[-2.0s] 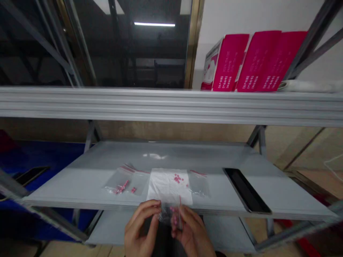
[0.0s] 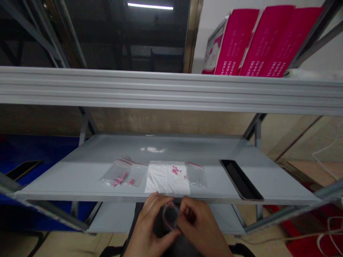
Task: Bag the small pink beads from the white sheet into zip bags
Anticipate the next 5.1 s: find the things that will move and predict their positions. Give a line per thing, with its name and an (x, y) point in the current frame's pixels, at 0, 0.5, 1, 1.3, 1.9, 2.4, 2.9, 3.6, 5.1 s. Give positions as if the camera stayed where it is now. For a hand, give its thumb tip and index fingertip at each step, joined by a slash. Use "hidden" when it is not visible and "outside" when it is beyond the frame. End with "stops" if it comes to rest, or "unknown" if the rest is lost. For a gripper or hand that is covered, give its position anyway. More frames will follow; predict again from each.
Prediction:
clear zip bag with red seal: (171, 216) (165, 214) (167, 227) (159, 190) (164, 169) (164, 168) (166, 169) (166, 168) (162, 167)
left hand: (176, 227)/(175, 200) (171, 230)/(173, 202) (170, 223)/(175, 203) (165, 197)/(164, 180) (168, 173)/(170, 164) (166, 173)/(170, 163) (167, 173)/(170, 165) (166, 173)/(169, 166) (166, 171)/(168, 162)
right hand: (182, 218)/(182, 221) (177, 218)/(171, 210) (178, 216)/(171, 220) (178, 197)/(169, 189) (172, 203)/(163, 199) (172, 205)/(163, 200) (177, 184)/(170, 166) (175, 181)/(169, 165) (196, 178)/(192, 176)

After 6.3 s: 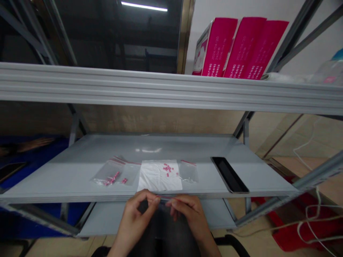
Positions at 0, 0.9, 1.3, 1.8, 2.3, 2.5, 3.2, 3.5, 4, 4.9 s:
clear zip bag with red seal: (163, 216) (166, 212) (168, 213) (192, 178) (189, 172) stops
clear zip bag with red seal: (129, 174) (129, 174) (129, 174) (129, 174) (129, 174) (129, 174) (119, 178) (118, 181) (153, 197) (158, 221)
left hand: (158, 197)/(157, 206) (163, 202)/(166, 207) (160, 197)/(160, 208) (148, 188)/(149, 181) (129, 190)/(130, 187) (123, 189)/(124, 184) (124, 188)/(127, 189) (118, 197)/(124, 196) (137, 202)/(143, 198) (164, 216)/(163, 233)
right hand: (171, 201)/(166, 209) (169, 203)/(166, 213) (173, 202)/(170, 215) (201, 165)/(198, 167) (195, 161)/(195, 158) (188, 162)/(184, 159) (146, 192)/(137, 194) (161, 185)/(155, 186) (173, 193)/(175, 198) (159, 219)/(164, 227)

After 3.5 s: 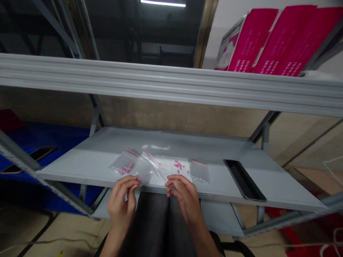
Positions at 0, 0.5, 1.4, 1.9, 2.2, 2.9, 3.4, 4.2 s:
clear zip bag with red seal: (145, 168) (173, 190) (175, 214) (179, 212) (176, 208) (170, 208) (167, 197) (166, 167)
left hand: (133, 185)/(139, 186) (151, 193)/(156, 189) (176, 209)/(174, 225) (184, 240)/(179, 194) (180, 217)/(179, 198) (170, 208)/(178, 205) (164, 197)/(172, 187) (171, 173)/(171, 162)
right hand: (174, 180)/(168, 180) (186, 189)/(187, 194) (172, 212)/(175, 220) (183, 213)/(185, 217) (184, 203)/(188, 209) (181, 212)/(176, 220) (185, 206)/(179, 193) (192, 189)/(187, 188)

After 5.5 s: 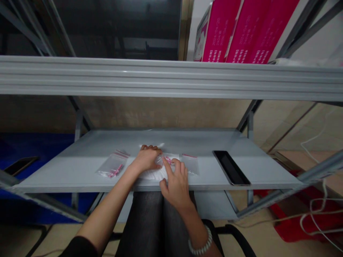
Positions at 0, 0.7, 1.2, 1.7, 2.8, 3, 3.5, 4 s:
clear zip bag with red seal: (159, 160) (159, 160) (156, 162) (147, 168) (167, 196) (165, 197) (163, 197) (167, 202)
left hand: (160, 165)/(162, 156) (160, 166)/(161, 157) (159, 166)/(159, 156) (155, 169)/(153, 160) (161, 185)/(162, 189) (160, 184)/(159, 191) (155, 186)/(155, 192) (166, 195)/(168, 202)
right hand: (166, 179)/(164, 159) (164, 179)/(162, 160) (191, 139)/(193, 139) (172, 157)/(167, 156) (167, 191)/(174, 198) (169, 187)/(172, 197) (172, 189)/(169, 197) (171, 191)/(170, 197)

